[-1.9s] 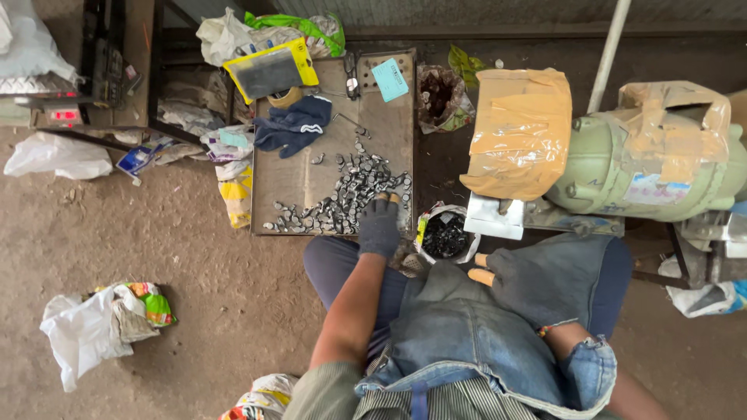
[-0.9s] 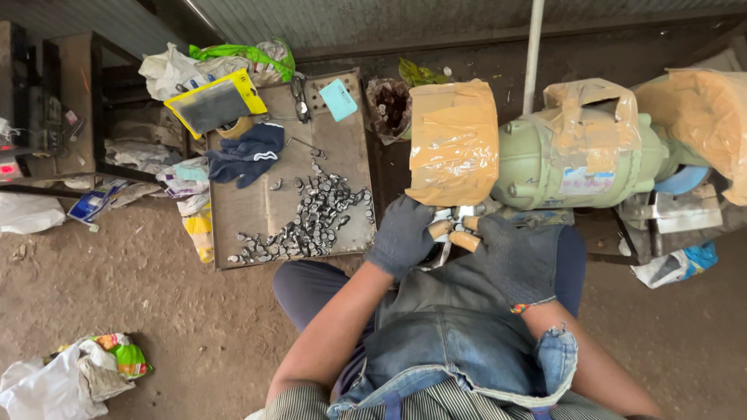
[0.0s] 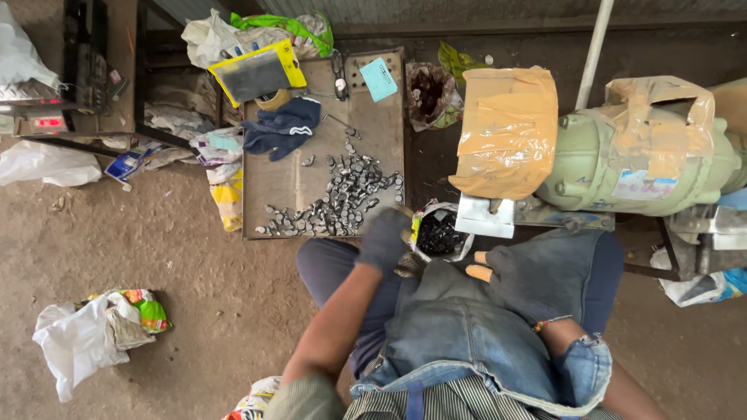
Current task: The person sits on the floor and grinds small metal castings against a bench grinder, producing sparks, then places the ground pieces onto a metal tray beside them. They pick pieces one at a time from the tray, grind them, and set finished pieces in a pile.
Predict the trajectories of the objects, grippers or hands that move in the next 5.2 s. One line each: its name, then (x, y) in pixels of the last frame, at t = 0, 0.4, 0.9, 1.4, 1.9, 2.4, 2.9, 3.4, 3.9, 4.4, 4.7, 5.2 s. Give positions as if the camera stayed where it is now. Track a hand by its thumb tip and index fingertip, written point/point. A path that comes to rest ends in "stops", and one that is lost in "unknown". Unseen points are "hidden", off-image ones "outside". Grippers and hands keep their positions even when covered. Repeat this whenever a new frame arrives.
small metal casting: hidden (435, 235) (495, 213) (490, 215) hidden hidden hidden hidden hidden hidden hidden hidden
small metal casting: hidden hidden hidden hidden hidden (497, 255) (494, 214) (487, 239) hidden hidden hidden hidden
small metal casting: hidden hidden hidden hidden hidden hidden hidden hidden hidden (486, 252) (495, 216) (489, 211)
left hand: (410, 230)/(413, 219) (427, 249)/(439, 218) (476, 215)/(477, 199) (473, 227)/(477, 213) (413, 192)/(397, 183) (472, 266)/(494, 249) (481, 218)/(480, 202) (462, 251)/(476, 233) (396, 183)/(400, 165) (467, 269)/(481, 249) (483, 218)/(482, 197) (475, 221)/(479, 199)
right hand: (469, 270)/(479, 259) (470, 268)/(476, 263) (491, 228)/(502, 212) (490, 230)/(499, 212) (471, 276)/(477, 260) (485, 261)/(478, 248) (495, 251)/(491, 222) (488, 259)/(485, 245) (483, 271)/(492, 260) (483, 255)/(476, 243) (494, 230)/(510, 217) (491, 225)/(497, 207)

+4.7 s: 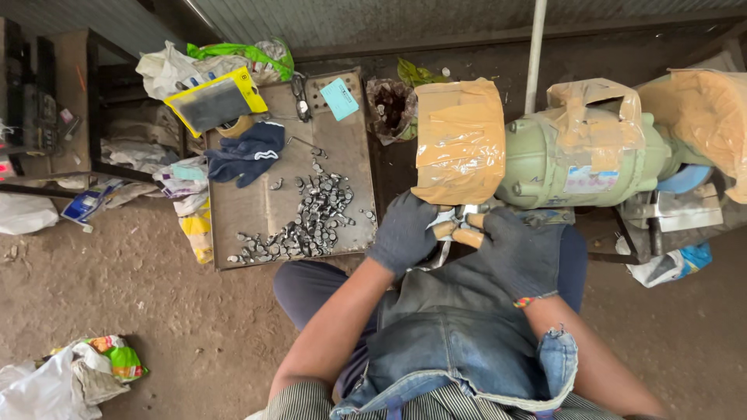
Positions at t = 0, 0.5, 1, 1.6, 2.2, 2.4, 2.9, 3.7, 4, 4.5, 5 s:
small metal casting: hidden hidden hidden (444, 272) (458, 221) (454, 218) hidden hidden hidden hidden hidden
left hand: (449, 225)/(446, 205) (443, 228)/(444, 207) (381, 223)/(384, 200) (433, 257)/(435, 233) (441, 223)/(442, 213) (437, 229)/(442, 213) (360, 219)/(348, 200) (447, 222)/(443, 210) (441, 225)/(441, 210) (383, 245)/(382, 232) (348, 216)/(344, 193)
right hand: (460, 235)/(475, 221) (458, 231)/(462, 213) (448, 279)/(453, 267) (450, 290)/(443, 264) (454, 233)/(450, 212) (454, 230)/(456, 210) (447, 281)/(452, 266) (462, 231)/(463, 216) (456, 228)/(451, 209) (448, 279)/(456, 266) (445, 274)/(449, 264)

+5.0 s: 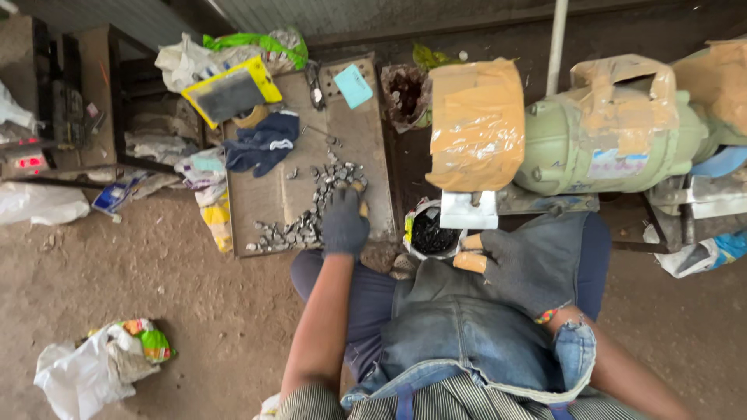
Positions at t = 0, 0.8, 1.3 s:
left hand: (362, 204)/(359, 182) (340, 146)/(291, 142) (374, 147)/(345, 127)
right hand: (461, 263)/(465, 252) (506, 278)/(513, 269) (505, 274)/(516, 266)

